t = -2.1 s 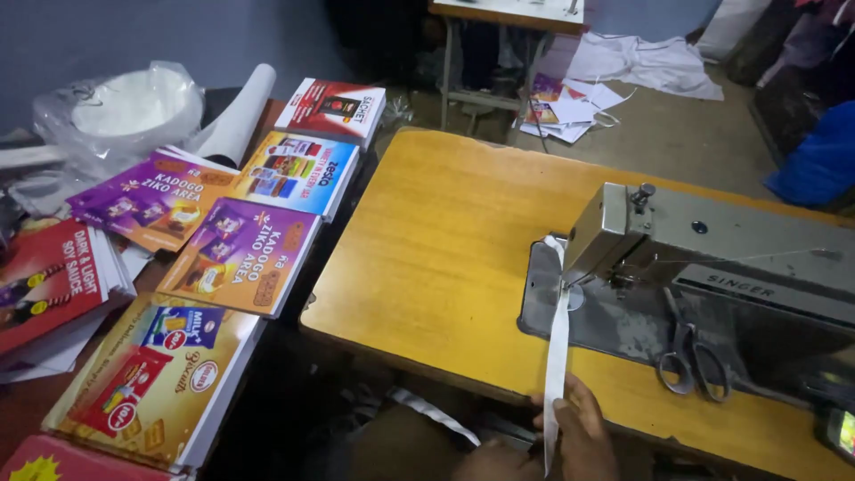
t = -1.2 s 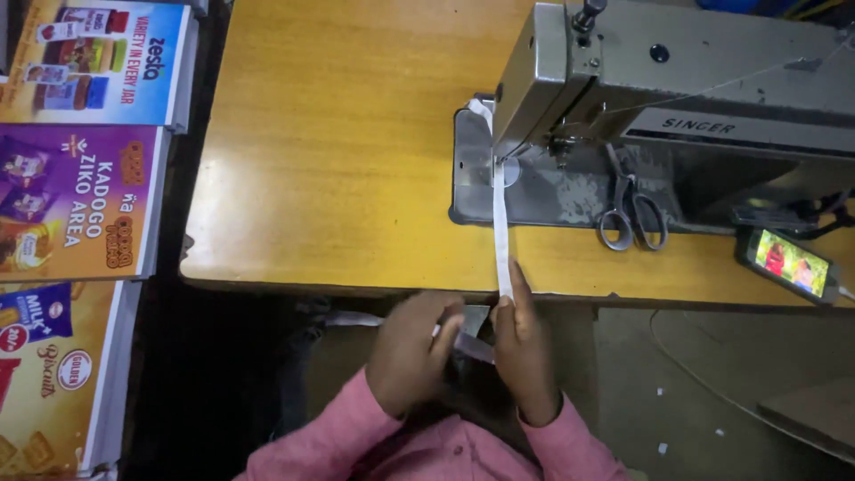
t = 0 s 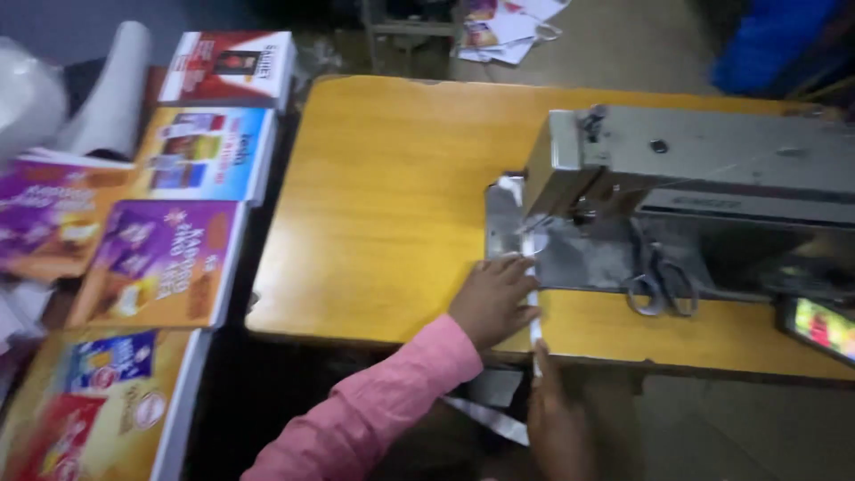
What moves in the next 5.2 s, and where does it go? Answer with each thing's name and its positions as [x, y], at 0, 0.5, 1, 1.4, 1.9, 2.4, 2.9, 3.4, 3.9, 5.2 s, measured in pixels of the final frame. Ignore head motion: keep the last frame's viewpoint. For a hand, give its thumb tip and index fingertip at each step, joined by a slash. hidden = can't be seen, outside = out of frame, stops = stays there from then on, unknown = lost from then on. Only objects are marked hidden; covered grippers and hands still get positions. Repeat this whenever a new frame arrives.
white fabric ribbon: [533, 305] [533, 288] [537, 307] [534, 300] [531, 309] [531, 300] [531, 305] [530, 284] [531, 300] [509, 301]
metal scissors: [653, 267] [653, 267] [653, 267] [653, 267] [653, 267] [653, 267] [653, 267] [653, 267] [653, 267] [591, 404]
left hand: [537, 311]/[534, 286] [540, 347]/[538, 338] [547, 320]/[539, 281] [547, 341]/[538, 309] [542, 335]/[535, 299] [542, 314]/[532, 281] [535, 316]/[533, 302] [532, 288]/[527, 272] [506, 167]/[507, 154] [444, 252]/[445, 273]
right hand: [532, 388]/[536, 343] [536, 380]/[540, 345] [543, 392]/[544, 352] [544, 402]/[542, 360] [537, 398]/[536, 355] [538, 382]/[536, 338] [539, 360]/[535, 318] [541, 341]/[532, 308] [599, 362]/[590, 339] [615, 478]/[605, 454]

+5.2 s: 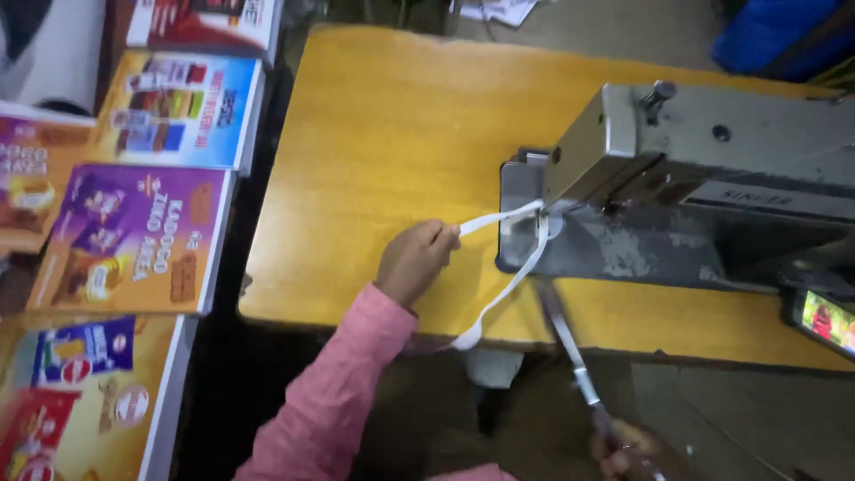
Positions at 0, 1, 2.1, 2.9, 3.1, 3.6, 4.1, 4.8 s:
white fabric ribbon: [514, 283] [515, 276] [499, 287] [524, 311] [540, 319] [541, 303] [539, 306] [539, 312]
metal scissors: [585, 385] [489, 304] [689, 322] [669, 276] stops
left hand: [456, 231]/[455, 254] [451, 229]/[449, 252] [328, 397]/[328, 388] [507, 418]/[490, 428] [540, 459]/[532, 457] [525, 366]/[516, 359] [557, 285]/[550, 251] [558, 284]/[549, 252]
right hand: [606, 456]/[595, 433] [487, 347]/[502, 360] [684, 352]/[690, 375] [563, 386]/[563, 348] [545, 364]/[541, 324] [547, 351]/[556, 310] [541, 356]/[548, 312] [555, 360]/[549, 323]

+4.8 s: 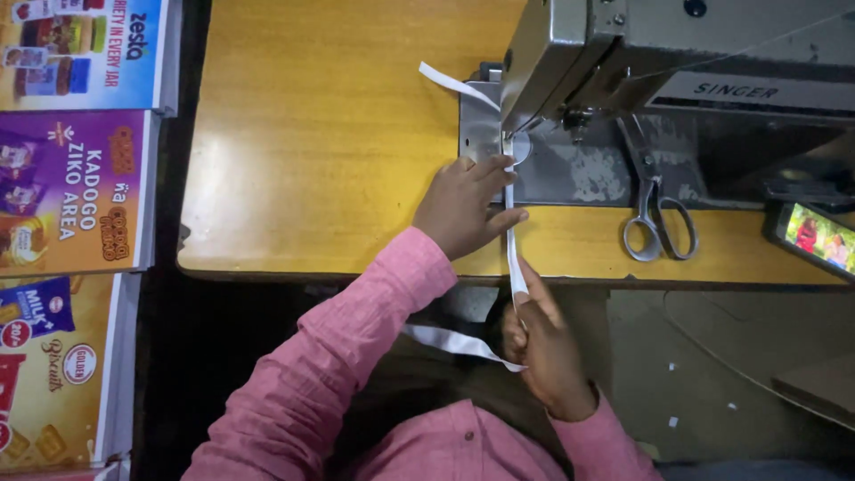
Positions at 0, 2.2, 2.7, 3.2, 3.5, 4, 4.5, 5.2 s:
white fabric ribbon: [512, 247] hidden hidden hidden [511, 214] [511, 241] [509, 227] [509, 237]
red Sachet flyer: hidden outside outside [275, 78] [376, 214] [429, 247] [428, 243] [431, 240]
left hand: [525, 215]/[515, 180] outside outside [356, 119]/[347, 121] [464, 268]/[462, 259] [497, 321]/[493, 318] [500, 314]/[495, 315] [504, 319]/[492, 293]

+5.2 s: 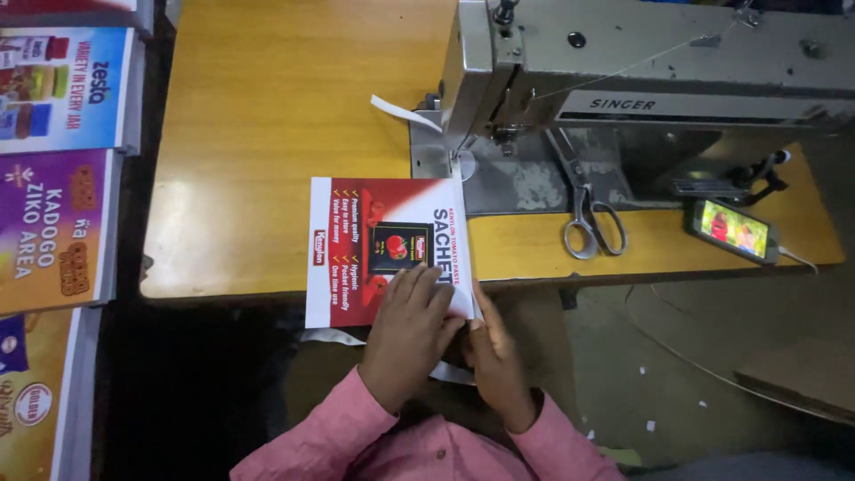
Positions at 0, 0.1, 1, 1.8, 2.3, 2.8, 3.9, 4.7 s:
white fabric ribbon: [466, 247] [467, 246] [467, 262] [461, 242] [476, 245] [466, 241] [465, 235] [459, 216]
red Sachet flyer: [389, 250] [390, 250] [391, 236] [387, 236] [392, 238] [386, 238] [387, 210] [381, 161]
left hand: [463, 320]/[450, 296] [463, 320]/[452, 294] [460, 255]/[465, 214] [470, 269]/[461, 222] [478, 271]/[467, 228] [474, 272]/[474, 225] [474, 249]/[462, 203] [449, 226]/[461, 223]

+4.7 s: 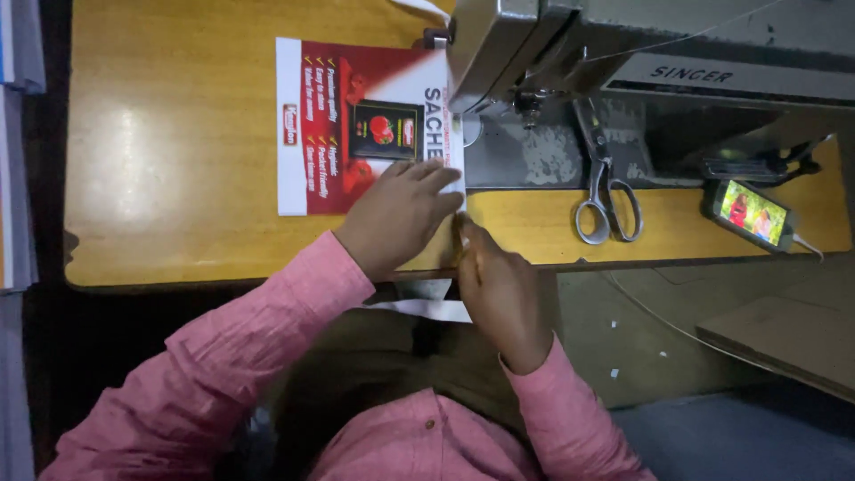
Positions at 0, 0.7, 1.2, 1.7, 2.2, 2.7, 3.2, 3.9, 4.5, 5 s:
white fabric ribbon: [461, 200] [461, 179] [463, 228] [466, 237] [467, 236] [466, 225] [467, 223] [461, 204] [464, 215] [466, 235]
red Sachet flyer: [367, 130] [365, 88] [364, 90] [371, 88] [364, 57] stops
blue and yellow Zesta flyer: outside outside outside outside outside outside outside outside outside [365, 211]
left hand: [448, 212]/[462, 207] [449, 172]/[455, 163] [465, 185]/[457, 175] [475, 189]/[463, 168] [477, 219]/[467, 189] [477, 241]/[464, 200] [480, 219]/[463, 182] [55, 53]/[2, 34] outside [447, 293]/[436, 293]
right hand: [468, 243]/[458, 216] [465, 207]/[456, 185] [477, 291]/[466, 251] [468, 297]/[471, 253] [470, 319]/[466, 266] [469, 308]/[463, 255] [468, 292]/[465, 243] [472, 309]/[473, 268] [473, 313]/[474, 273] [480, 306]/[476, 264]

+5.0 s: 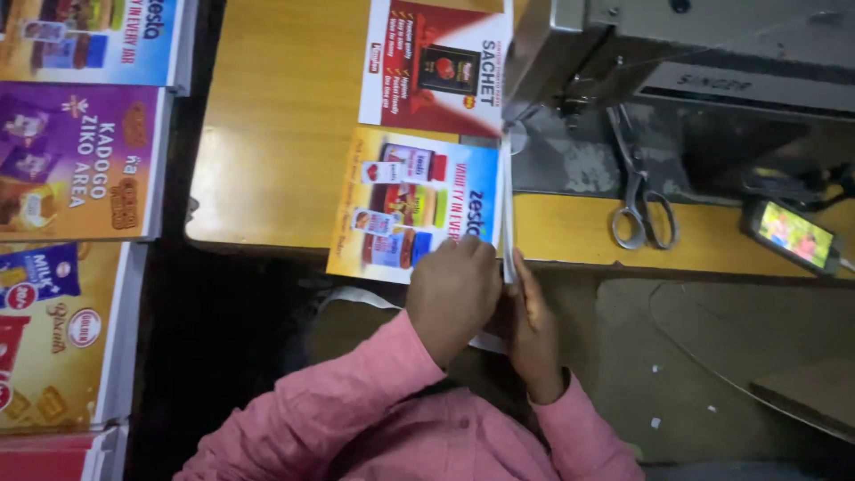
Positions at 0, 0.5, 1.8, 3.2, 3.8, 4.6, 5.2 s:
white fabric ribbon: [508, 220] [511, 229] [510, 216] [504, 200] [508, 174] [505, 223] [506, 239]
blue and yellow Zesta flyer: [417, 207] [445, 217] [446, 201] [441, 130] [443, 84] [454, 95] [445, 100]
left hand: [488, 265]/[479, 265] [491, 222]/[487, 209] [525, 232]/[512, 192] [496, 226]/[503, 218] [497, 181]/[500, 170] [510, 190]/[506, 181] [517, 199]/[508, 174]
right hand: [517, 284]/[515, 248] [519, 289]/[518, 254] [506, 284]/[507, 243] [510, 254]/[504, 221] [511, 202]/[503, 183] [516, 279]/[510, 243] [510, 302]/[505, 265]

